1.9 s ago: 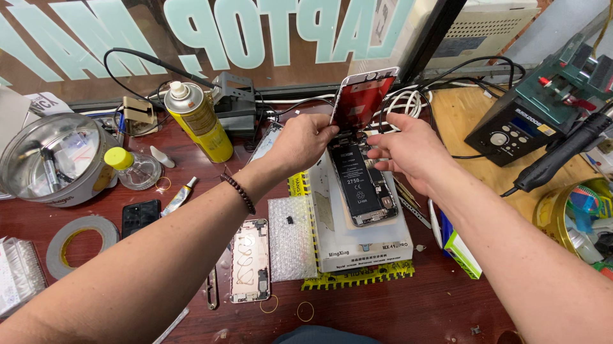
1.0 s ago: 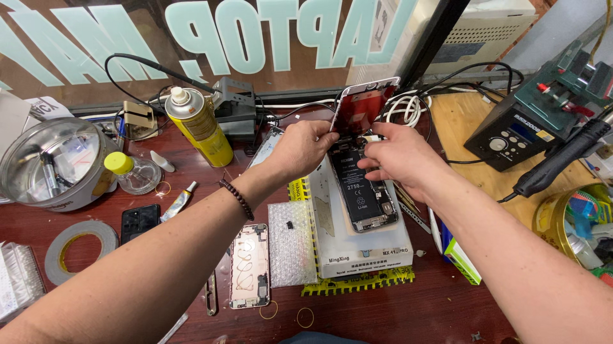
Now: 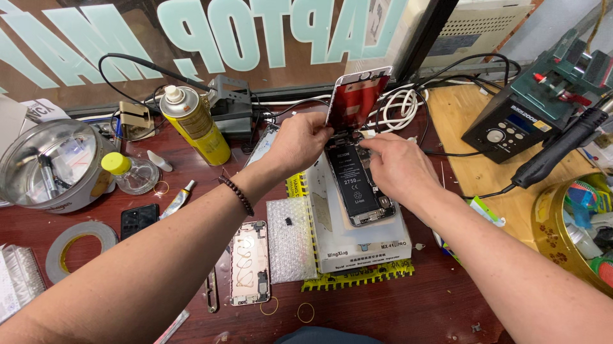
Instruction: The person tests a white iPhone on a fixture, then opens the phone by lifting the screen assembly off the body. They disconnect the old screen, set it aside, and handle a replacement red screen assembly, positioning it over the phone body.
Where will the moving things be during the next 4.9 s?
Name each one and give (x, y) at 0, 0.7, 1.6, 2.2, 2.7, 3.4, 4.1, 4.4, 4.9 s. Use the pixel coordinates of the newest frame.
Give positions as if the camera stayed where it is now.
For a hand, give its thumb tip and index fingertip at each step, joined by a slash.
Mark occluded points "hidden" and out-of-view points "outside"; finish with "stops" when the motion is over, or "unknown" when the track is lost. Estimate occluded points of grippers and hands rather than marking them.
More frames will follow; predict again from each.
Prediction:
white phone screen assembly with red backing: (357, 99) (357, 99) (360, 101) (358, 99) (360, 98) (360, 98) (321, 73) (305, 83) (315, 114)
open iPhone body with black battery: (358, 183) (358, 183) (358, 183) (358, 183) (358, 183) (358, 183) (353, 179) (352, 179) (397, 163)
left hand: (330, 131)/(333, 128) (332, 128)/(334, 127) (333, 129)/(334, 128) (334, 130)/(337, 126) (334, 129)/(335, 127) (334, 129)/(337, 126) (313, 107)/(320, 108) (300, 110)/(310, 109) (297, 129)/(302, 123)
right hand: (377, 153)/(364, 145) (382, 149)/(377, 130) (372, 140)/(377, 121) (368, 144)/(366, 140) (364, 144)/(364, 143) (359, 146)/(369, 136) (339, 185)/(368, 132) (334, 190)/(363, 120) (374, 161)/(406, 109)

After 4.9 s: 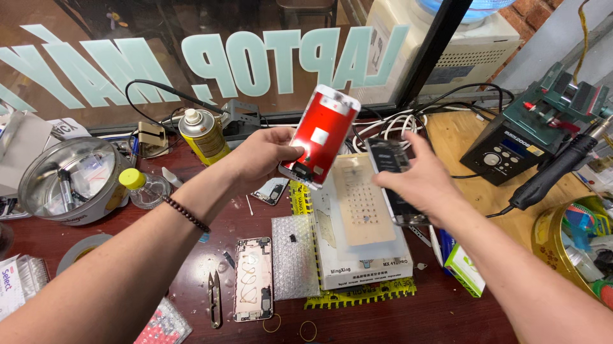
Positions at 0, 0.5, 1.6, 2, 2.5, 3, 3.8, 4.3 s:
white phone screen assembly with red backing: (321, 136) (352, 205) (360, 207) (360, 207) (360, 207) (360, 205) (367, 154) (362, 189)
open iPhone body with black battery: (397, 182) (444, 167) (259, 190) (270, 180) (274, 180) (275, 173) stops
left hand: (304, 149)/(309, 144) (354, 182)/(365, 184) (253, 184)/(259, 182) (263, 178)/(261, 173) (275, 175)/(262, 159) (332, 184)/(321, 177) (324, 156)/(314, 138) (362, 166)/(372, 165)
right hand: (376, 180)/(406, 132) (418, 166)/(458, 123) (363, 145)/(369, 124) (378, 160)/(378, 150) (373, 175)/(372, 164) (377, 188)/(376, 175) (405, 159)/(398, 131) (382, 150)/(372, 136)

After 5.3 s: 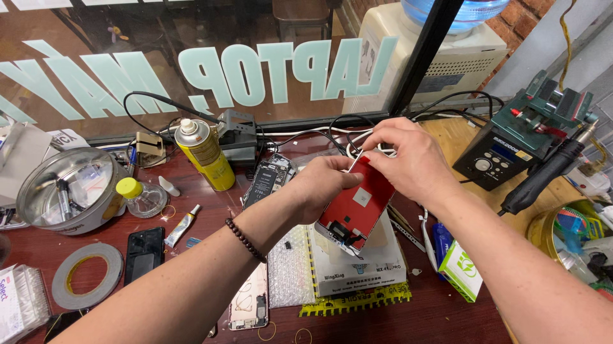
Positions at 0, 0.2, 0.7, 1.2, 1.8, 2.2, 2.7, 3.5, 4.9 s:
white phone screen assembly with red backing: (358, 202) (359, 196) (355, 181) (348, 178) (334, 171) (337, 174) (347, 191) stops
red protective film: hidden hidden (355, 185) (350, 187) (351, 181) (355, 182) (351, 189) (351, 189) (347, 200)
left hand: (361, 176)/(366, 172) (361, 167)/(366, 166) (345, 154)/(359, 158) (330, 153)/(344, 153) (317, 154)/(323, 150) (321, 157)/(323, 156) (332, 176)/(325, 167) (330, 192)/(325, 181) (338, 219)/(335, 216)
right hand: (369, 154)/(371, 146) (366, 152)/(361, 141) (363, 155)/(363, 152) (368, 169)/(363, 167) (382, 163)/(379, 161) (380, 156)/(380, 154) (359, 157)/(359, 156) (358, 199)/(353, 195) (357, 213)/(365, 205)

